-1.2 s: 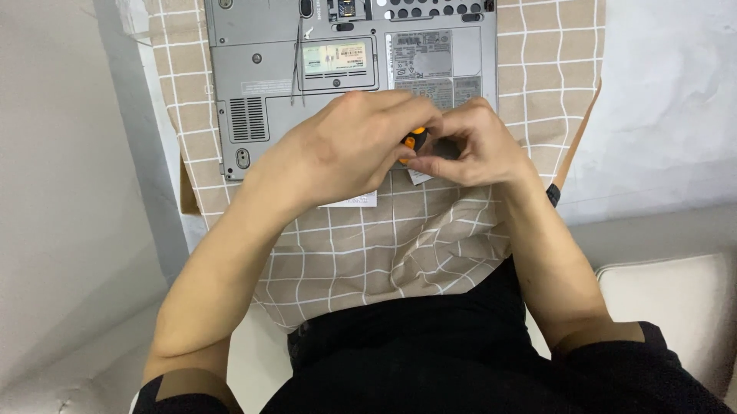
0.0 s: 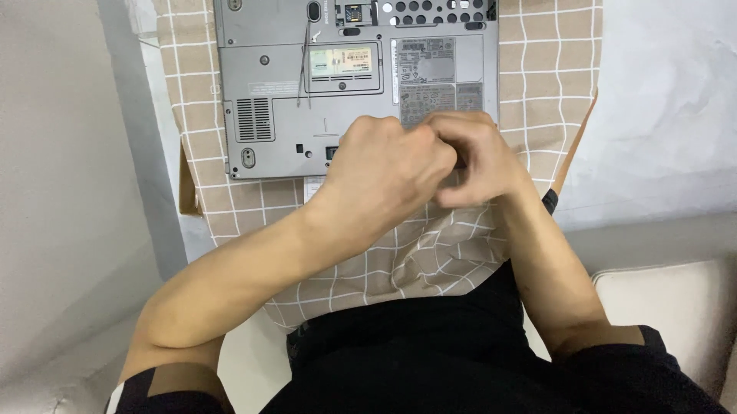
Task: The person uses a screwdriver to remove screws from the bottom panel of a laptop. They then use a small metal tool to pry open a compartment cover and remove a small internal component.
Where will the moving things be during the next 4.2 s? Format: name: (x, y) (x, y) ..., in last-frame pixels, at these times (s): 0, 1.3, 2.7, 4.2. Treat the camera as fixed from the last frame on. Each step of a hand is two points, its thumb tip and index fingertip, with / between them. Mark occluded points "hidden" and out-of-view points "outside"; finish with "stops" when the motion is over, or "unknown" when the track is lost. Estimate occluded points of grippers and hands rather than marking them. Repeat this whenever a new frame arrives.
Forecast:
left hand: (412, 151)/(408, 183) (410, 193)/(433, 185) (442, 152)/(427, 156) (408, 175)/(408, 195)
right hand: (430, 182)/(430, 155) (424, 152)/(435, 166) (412, 172)/(427, 157) (407, 169)/(391, 163)

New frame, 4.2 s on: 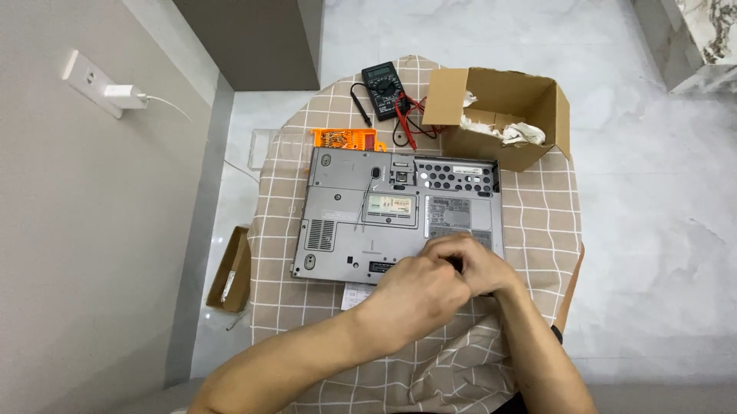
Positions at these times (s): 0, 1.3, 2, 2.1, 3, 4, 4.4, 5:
thin metal tweezers: (364, 205) (364, 205) (395, 202) (413, 219) (440, 270) (451, 278) (452, 276) (436, 267)
left hand: (439, 287)/(438, 302) (475, 254)/(450, 256) (381, 217)/(392, 206) (412, 231)/(421, 219) (439, 279)/(447, 266) (437, 284)/(454, 276) (435, 281)/(452, 275) (438, 274)/(443, 269)
right hand: (437, 283)/(426, 277) (448, 283)/(450, 262) (466, 211)/(464, 191) (466, 209)/(465, 190) (462, 212)/(460, 192) stops

